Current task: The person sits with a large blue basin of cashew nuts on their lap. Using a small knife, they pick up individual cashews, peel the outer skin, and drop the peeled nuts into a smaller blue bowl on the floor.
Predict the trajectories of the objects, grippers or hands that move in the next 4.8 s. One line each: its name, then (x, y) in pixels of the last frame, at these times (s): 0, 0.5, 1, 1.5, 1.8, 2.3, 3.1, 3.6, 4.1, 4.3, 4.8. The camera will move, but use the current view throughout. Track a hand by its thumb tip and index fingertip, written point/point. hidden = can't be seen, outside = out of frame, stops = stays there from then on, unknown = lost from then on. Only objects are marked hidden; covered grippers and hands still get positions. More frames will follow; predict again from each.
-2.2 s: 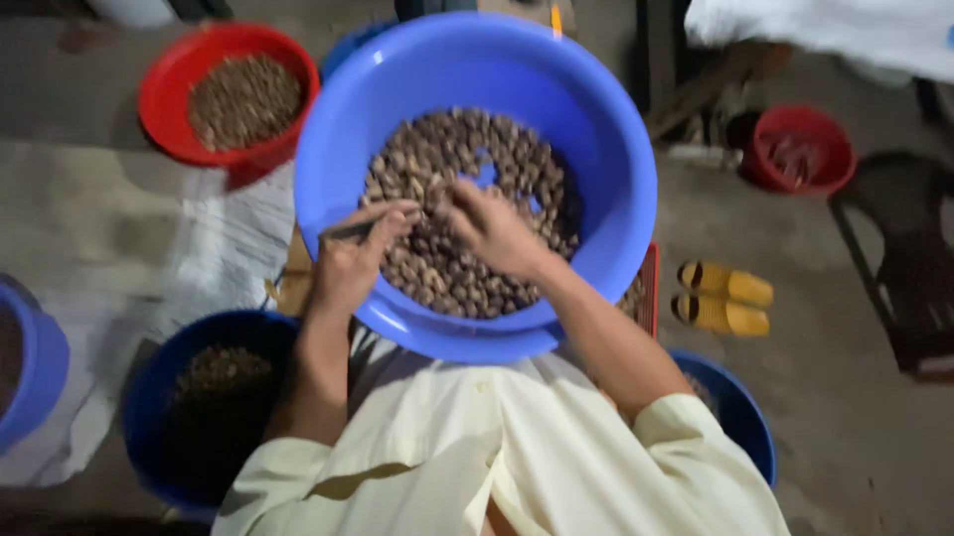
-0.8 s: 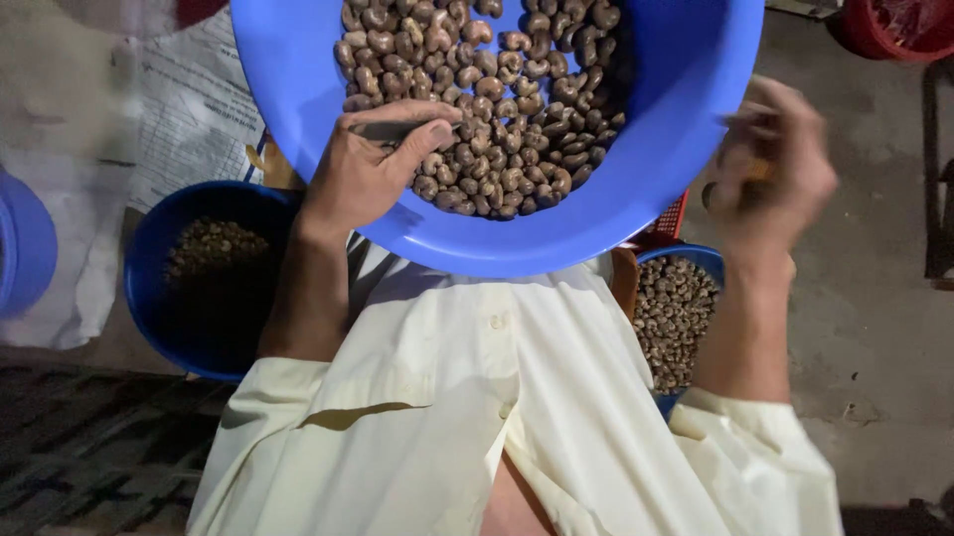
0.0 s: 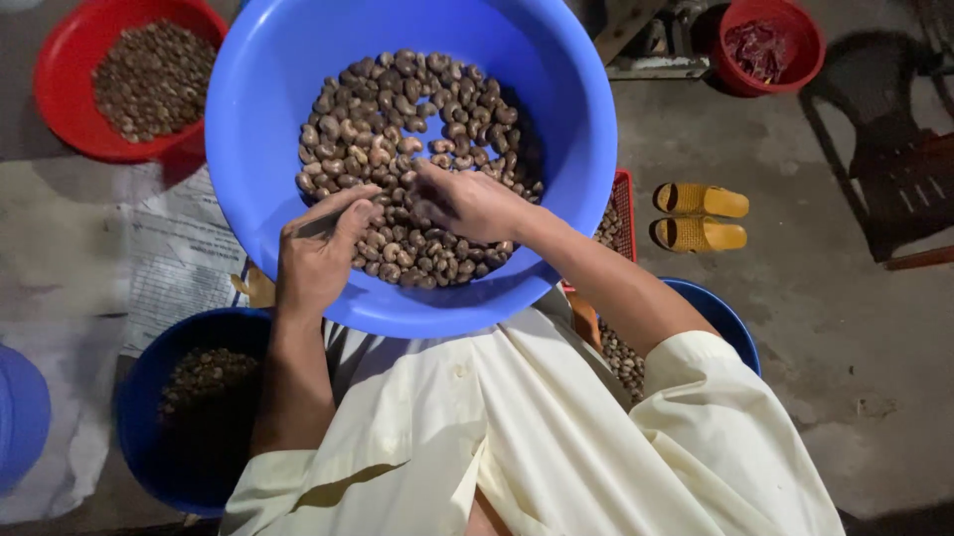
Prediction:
small dark knife: (320, 225) (301, 225) (305, 228) (297, 228) (301, 229) (291, 227) (299, 229) (305, 226) (314, 226) stops
brown cashew nut: hidden (359, 180) (370, 194) (360, 185) (363, 181) (358, 179) (369, 189) (374, 185) (379, 187) (382, 187) (483, 141)
left hand: (364, 199)/(378, 188) (340, 197)/(348, 180) (346, 203)/(356, 183) (340, 198)/(351, 177) (347, 201)/(356, 181) (326, 196)/(340, 174) (338, 204)/(353, 187) (345, 206)/(361, 187) (357, 206)/(369, 190) stops
right hand: (426, 200)/(415, 183) (370, 178)/(356, 169) (370, 191)/(353, 164) (367, 200)/(355, 173) (366, 198)/(364, 175) (369, 190)/(376, 173) (355, 218)/(367, 178) (359, 218)/(369, 175) (376, 218)/(388, 179) (375, 220)/(389, 185) (477, 150)/(487, 128)

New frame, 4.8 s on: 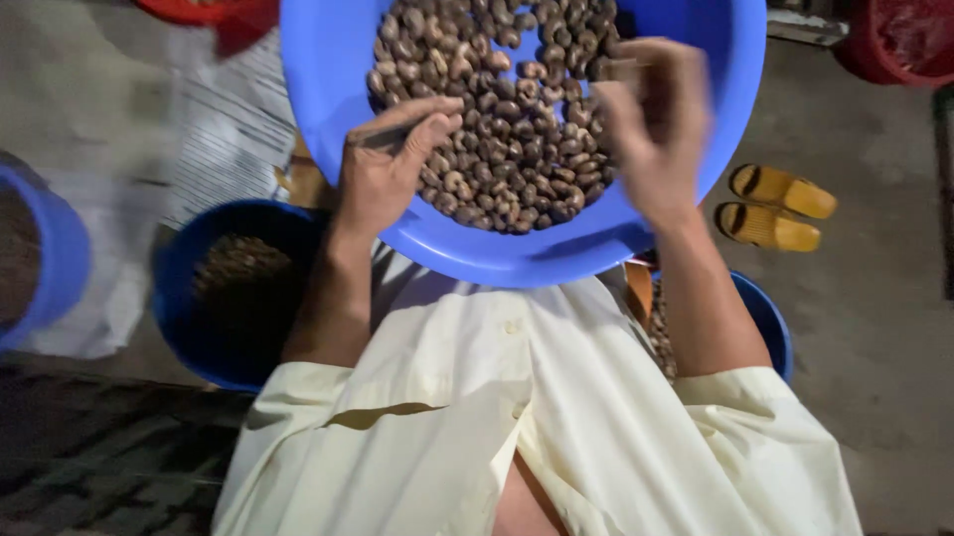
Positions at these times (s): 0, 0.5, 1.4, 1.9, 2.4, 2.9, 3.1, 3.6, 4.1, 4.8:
brown cashew nut: hidden hidden hidden hidden (467, 98) (452, 87) (459, 88) (461, 100) (455, 107) (449, 111)
left hand: (441, 120)/(454, 105) (455, 124)/(467, 114) (444, 128)/(467, 119) (449, 133)/(469, 123) (435, 116)/(447, 105) (431, 124)/(448, 97) (428, 120)/(447, 99) (433, 130)/(449, 103) (425, 121)/(439, 94) (424, 119)/(439, 94)
right hand: (598, 81)/(620, 55) (703, 280)/(704, 284) (541, 156)/(525, 137) (527, 155)/(517, 144) (467, 123)/(469, 108) (465, 102)/(474, 103) (466, 106)/(447, 67) (462, 121)/(452, 84) (459, 128)/(445, 88) (449, 132)/(451, 99)

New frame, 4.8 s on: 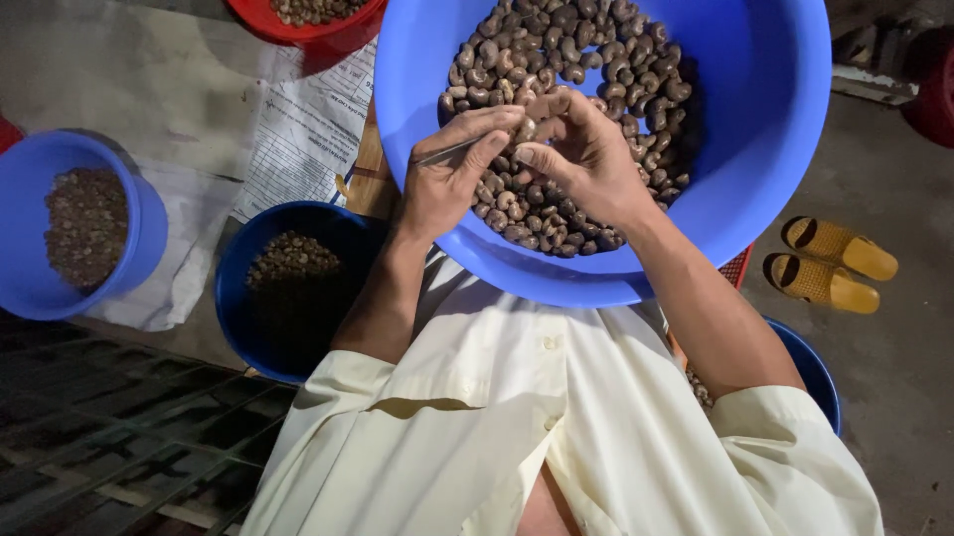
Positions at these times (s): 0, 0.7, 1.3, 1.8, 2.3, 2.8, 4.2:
small dark knife: (453, 149) (464, 153) (454, 152) (455, 156) (452, 147) (464, 142) (473, 154)
brown cashew nut: (523, 131) (533, 126) (531, 127) (536, 128) (669, 141) hidden hidden
left hand: (501, 136)/(517, 116) (509, 143)/(524, 123) (502, 142)/(519, 119) (505, 148)/(522, 126) (504, 137)/(522, 124) (511, 132)/(528, 126) (516, 144)/(534, 131)
right hand: (520, 150)/(525, 121) (529, 138)/(529, 135) (536, 127)/(518, 135) (552, 129)/(526, 128) (691, 142)/(688, 130) (755, 336)/(749, 334) (552, 141)/(549, 145)

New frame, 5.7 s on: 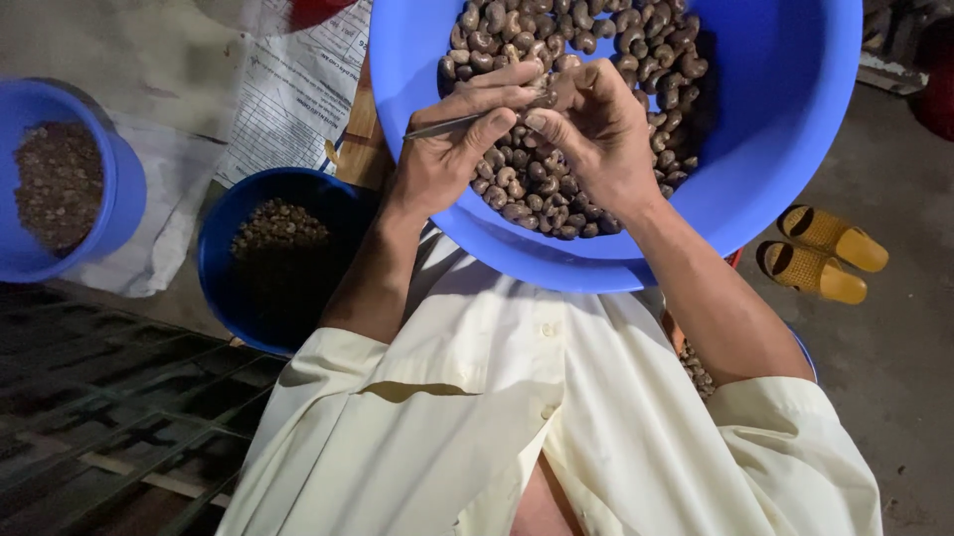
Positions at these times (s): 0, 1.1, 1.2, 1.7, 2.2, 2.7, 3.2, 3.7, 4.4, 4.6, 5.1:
small dark knife: (453, 125) (452, 115) (444, 114) (460, 122) (458, 123) (456, 122) (461, 124) (460, 124) (470, 114) (473, 116) (479, 122)
left hand: (510, 116)/(530, 93) (506, 107)/(531, 87) (502, 102)/(526, 84) (514, 115)/(532, 95) (511, 114)/(530, 90) (511, 116)/(534, 91) (516, 116)/(531, 92) (517, 111)/(535, 93) (523, 105)/(536, 100) (525, 110)/(540, 104) (527, 115)/(545, 113)
right hand: (531, 114)/(565, 111) (535, 109)/(551, 114) (537, 108)/(548, 126) (534, 118)/(524, 88) (538, 122)/(543, 89) (547, 118)/(543, 81) (545, 118)/(530, 72) (552, 121)/(542, 90) (775, 301)/(775, 300) (775, 320)/(780, 318) (664, 161)/(645, 126)

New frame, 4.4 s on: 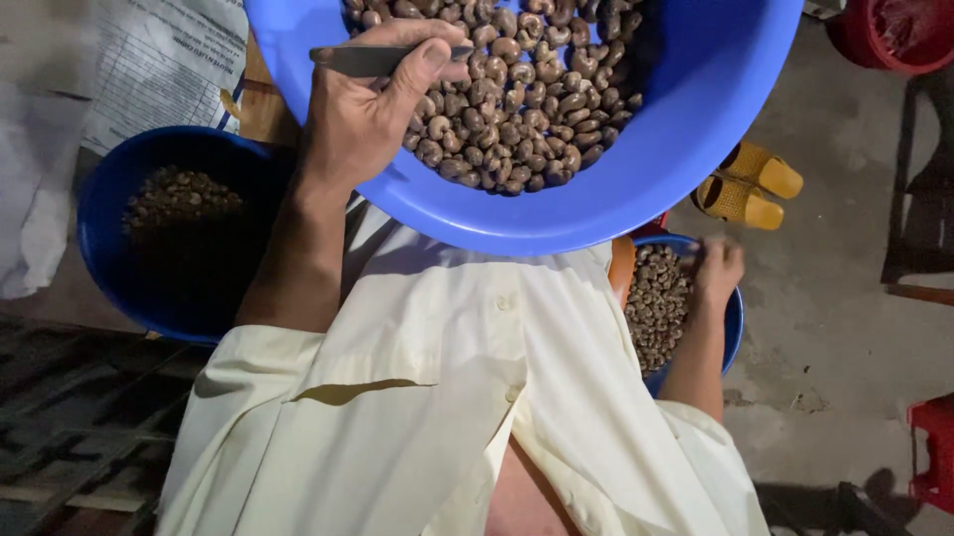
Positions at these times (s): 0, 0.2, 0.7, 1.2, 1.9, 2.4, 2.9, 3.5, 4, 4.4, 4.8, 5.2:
small dark knife: (376, 60) (381, 61) (390, 68) (385, 76) (375, 70) (364, 66) (374, 70) (369, 72) (369, 73) (362, 73) (366, 77) (371, 81)
brown cashew nut: hidden hidden hidden hidden (513, 41) (456, 30) (462, 36) (466, 38) (465, 43) (462, 44) (463, 43) (469, 31)
left hand: (441, 45)/(457, 38) (444, 52)/(463, 43) (448, 57)/(470, 55) (448, 64)/(472, 61) (444, 51)/(461, 42) (421, 47)/(448, 18) (437, 59)/(459, 30) (439, 61)/(456, 32) (435, 55)/(454, 31) (433, 60)/(455, 33) (435, 62)/(452, 24) (443, 67)/(460, 37)
right hand: (711, 240)/(711, 239) (710, 257)/(714, 254) (606, 105)/(584, 64) (559, 106)/(557, 93) (523, 57)/(515, 42) (469, 42)/outside (453, 69)/outside (472, 58)/outside (462, 65)/(453, 4) (459, 68)/(444, 12) (471, 53)/(443, 2) (476, 51)/(459, 6)

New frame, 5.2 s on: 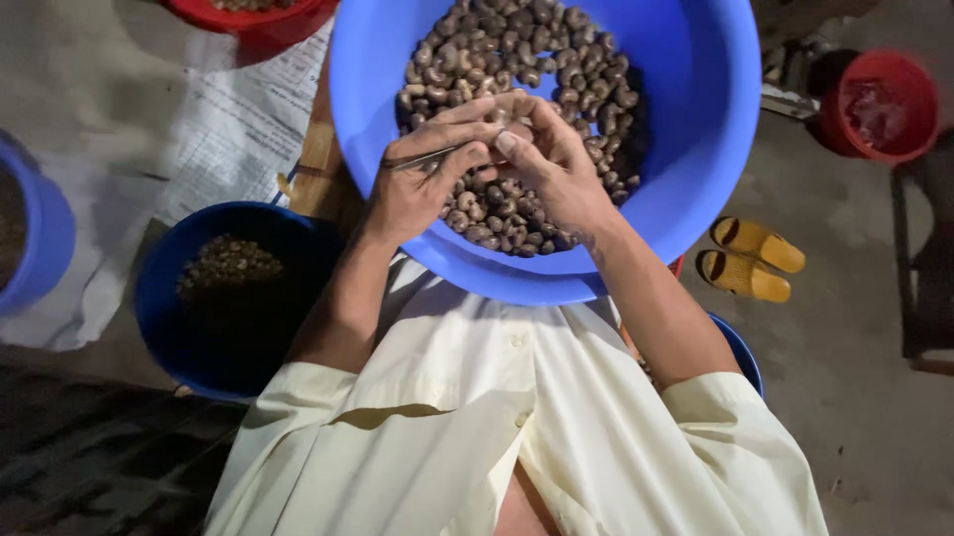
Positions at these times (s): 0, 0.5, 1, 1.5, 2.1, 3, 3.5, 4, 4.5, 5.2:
brown cashew nut: (499, 122) (505, 120) (501, 124) (682, 157) hidden hidden hidden hidden hidden hidden
left hand: (479, 147)/(493, 126) (477, 148)/(493, 129) (477, 142)/(490, 122) (478, 133)/(493, 123) (489, 130)/(503, 129) (470, 138)/(485, 127) (475, 139)/(489, 129) (472, 137)/(486, 121) (465, 133)/(481, 114) (473, 143)/(486, 123)
right hand: (505, 136)/(491, 106) (504, 136)/(494, 103) (499, 141)/(496, 116) (686, 168)/(701, 161) (707, 333)/(706, 339) (496, 190)/(498, 162) (498, 198)/(506, 167) (494, 126)/(490, 112) (495, 129)/(496, 103) (497, 145)/(485, 101)

